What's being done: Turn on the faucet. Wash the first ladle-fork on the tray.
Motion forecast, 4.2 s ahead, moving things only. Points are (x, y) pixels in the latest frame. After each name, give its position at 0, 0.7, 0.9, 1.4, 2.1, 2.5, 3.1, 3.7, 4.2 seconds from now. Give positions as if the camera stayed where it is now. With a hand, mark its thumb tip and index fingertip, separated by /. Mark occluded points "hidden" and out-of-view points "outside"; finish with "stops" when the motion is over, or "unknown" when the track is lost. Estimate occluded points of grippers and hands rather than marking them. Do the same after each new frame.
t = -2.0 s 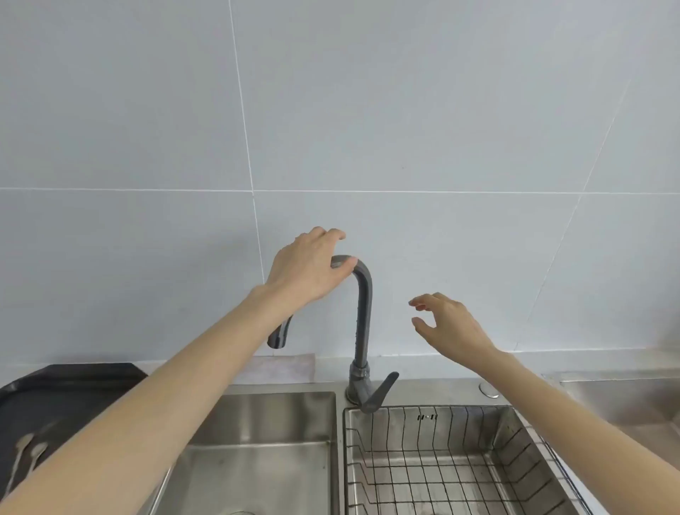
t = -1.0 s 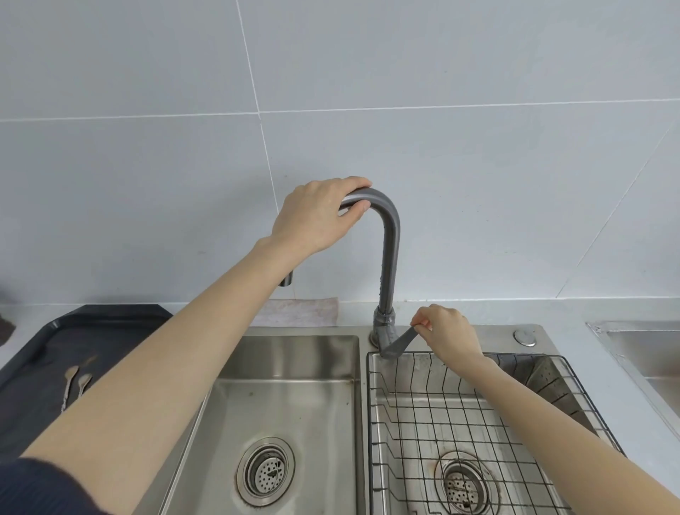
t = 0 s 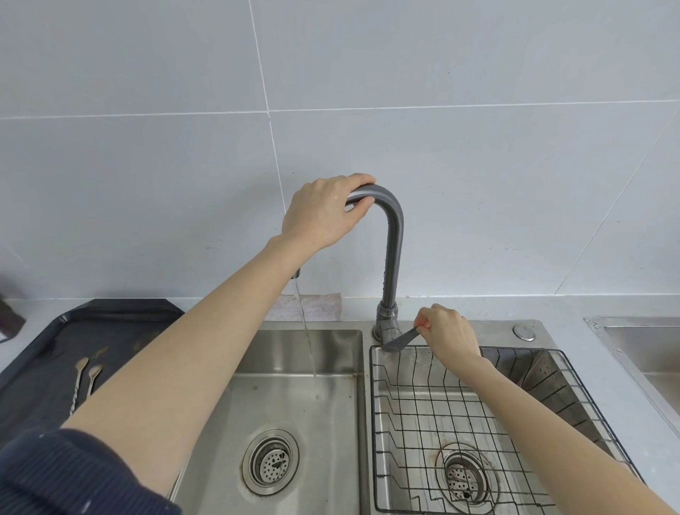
twisted metal ladle-fork: (89, 391) (89, 391) (89, 391) (89, 391) (89, 391) (89, 391) (89, 391) outside (4, 437)
left hand: (368, 191)/(371, 174) (366, 192)/(371, 173) (359, 194)/(369, 170) (307, 255)/(294, 198) (175, 372)/(173, 324) (119, 406)/(121, 369) (73, 437)/(65, 438) (86, 445)/(76, 458) (111, 421)/(117, 419)
right hand: (426, 321)/(418, 323) (420, 324)/(414, 323) (409, 331)/(406, 313) (360, 359)/(373, 312) (253, 401)/(266, 360) (186, 410)/(201, 380) (95, 430)/(104, 426) (84, 435)/(86, 448) (110, 422)/(107, 415)

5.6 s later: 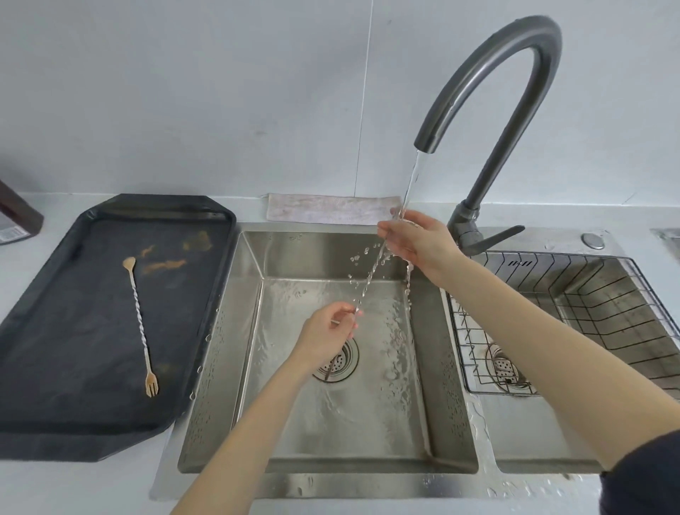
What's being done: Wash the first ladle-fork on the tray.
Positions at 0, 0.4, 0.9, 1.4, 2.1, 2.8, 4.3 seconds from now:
twisted metal ladle-fork: (370, 278) (375, 270) (383, 277) (472, 210) (487, 222) (400, 228) (372, 255)
left hand: (352, 314)/(364, 317) (367, 305)/(374, 310) (382, 275)/(390, 276) (401, 243)/(405, 238) (410, 231)/(411, 233) (394, 252)/(400, 257) (379, 260)/(384, 266)
right hand: (388, 221)/(390, 211) (400, 194)/(397, 199) (388, 231)/(389, 225) (493, 193)/(505, 187) (509, 216)/(520, 216) (404, 191)/(402, 192) (379, 284)/(376, 274)

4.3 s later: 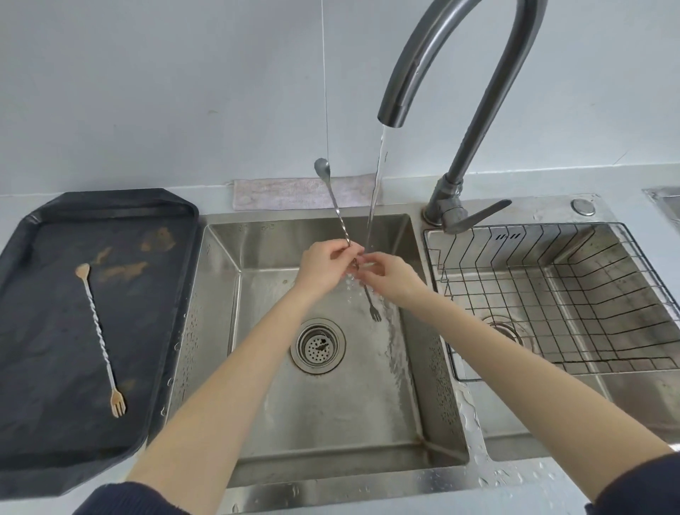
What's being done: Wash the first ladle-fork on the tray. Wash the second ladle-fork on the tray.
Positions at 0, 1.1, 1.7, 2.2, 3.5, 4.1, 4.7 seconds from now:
twisted metal ladle-fork: (348, 242) (349, 343) stops
twisted metal ladle-fork: (100, 337) (100, 337) (100, 337) (100, 337) (104, 338) (108, 320) (180, 268)
left hand: (356, 248)/(362, 253) (346, 339)/(353, 330) (336, 340)/(332, 333) (289, 336)/(283, 319) (113, 338)/(98, 358) (111, 334)/(113, 345) (180, 285)/(184, 287)
right hand: (358, 274)/(355, 262) (361, 356)/(355, 353) (355, 352)/(358, 341) (320, 356)/(332, 331) (101, 373)/(123, 362) (114, 359)/(123, 355) (183, 325)/(189, 310)

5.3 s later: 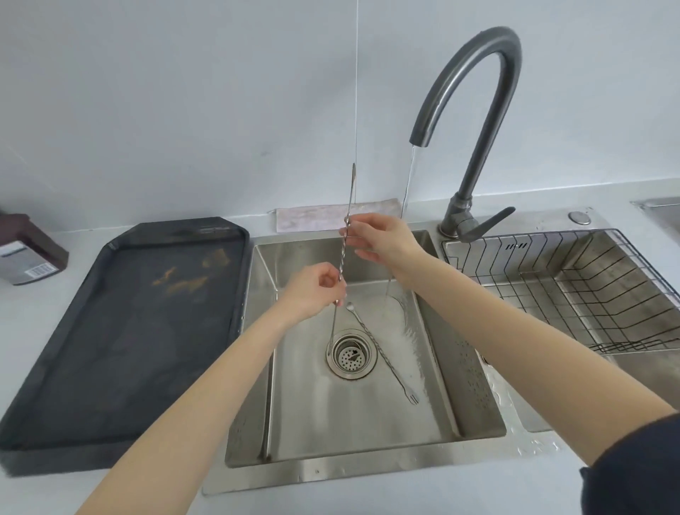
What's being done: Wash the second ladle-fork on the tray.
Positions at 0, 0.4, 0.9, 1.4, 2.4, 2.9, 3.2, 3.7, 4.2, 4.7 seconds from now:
twisted metal ladle-fork: (342, 260) (364, 274) (376, 269) (387, 263) (396, 241) (422, 230) (415, 226) (448, 238) (446, 228) (442, 228)
left hand: (342, 287)/(344, 287) (360, 296)/(358, 293) (368, 296)/(365, 297) (382, 282)/(383, 287) (389, 265)/(400, 268) (394, 242)/(408, 243) (350, 203)/(389, 221) (410, 218)/(418, 207) (412, 183)/(423, 188) (411, 192)/(414, 189)
right hand: (352, 223)/(344, 220) (380, 218)/(379, 213) (397, 203)/(400, 198) (405, 196)/(392, 196) (402, 191)/(396, 182) (453, 196)/(446, 190) (462, 214)/(461, 212) (480, 259)/(482, 256) (466, 258)/(469, 254) (467, 253)/(470, 251)

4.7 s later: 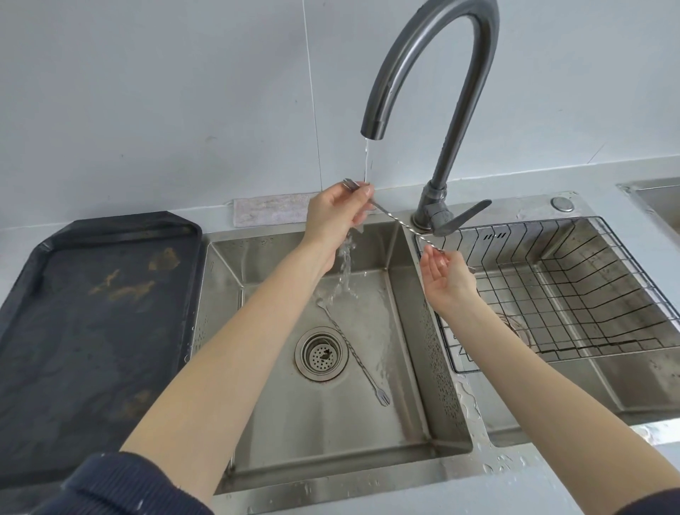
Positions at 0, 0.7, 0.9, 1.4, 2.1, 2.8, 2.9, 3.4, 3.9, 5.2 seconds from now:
twisted metal ladle-fork: (409, 227) (419, 226) (385, 213) (336, 205) (356, 233) (356, 217) (353, 216) (328, 259) (324, 331) (323, 357)
left hand: (370, 190)/(374, 185) (391, 190)/(397, 190) (376, 195)/(385, 197) (316, 213)/(321, 224) (363, 230)/(360, 228) (359, 218)/(364, 216) (355, 218)/(360, 216) (325, 254)/(328, 246) (311, 319)/(318, 315) (315, 342)/(319, 339)
right hand: (438, 252)/(440, 252) (452, 247)/(452, 246) (429, 223)/(426, 224) (353, 184)/(339, 185) (360, 194)/(353, 211) (363, 237)/(364, 226) (360, 256)/(359, 247) (341, 286)/(339, 286) (339, 338)/(327, 335) (339, 360)/(330, 360)

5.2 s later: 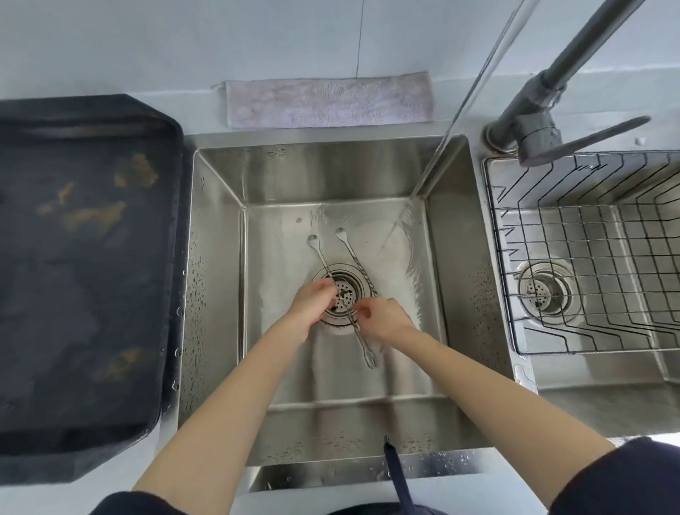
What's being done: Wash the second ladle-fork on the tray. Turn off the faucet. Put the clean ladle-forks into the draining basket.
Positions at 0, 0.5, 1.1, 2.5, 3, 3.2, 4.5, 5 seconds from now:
left hand: (336, 289)/(339, 283) (343, 304)/(332, 282) (407, 277)/(395, 237) outside outside outside (388, 226)/(367, 186) (337, 271)/(325, 257)
right hand: (362, 310)/(351, 305) (383, 306)/(380, 285) (498, 280)/(481, 248) (640, 117)/(617, 119) (628, 110)/(615, 109) (632, 107)/(616, 106) (435, 241)/(421, 211) (397, 274)/(390, 260)

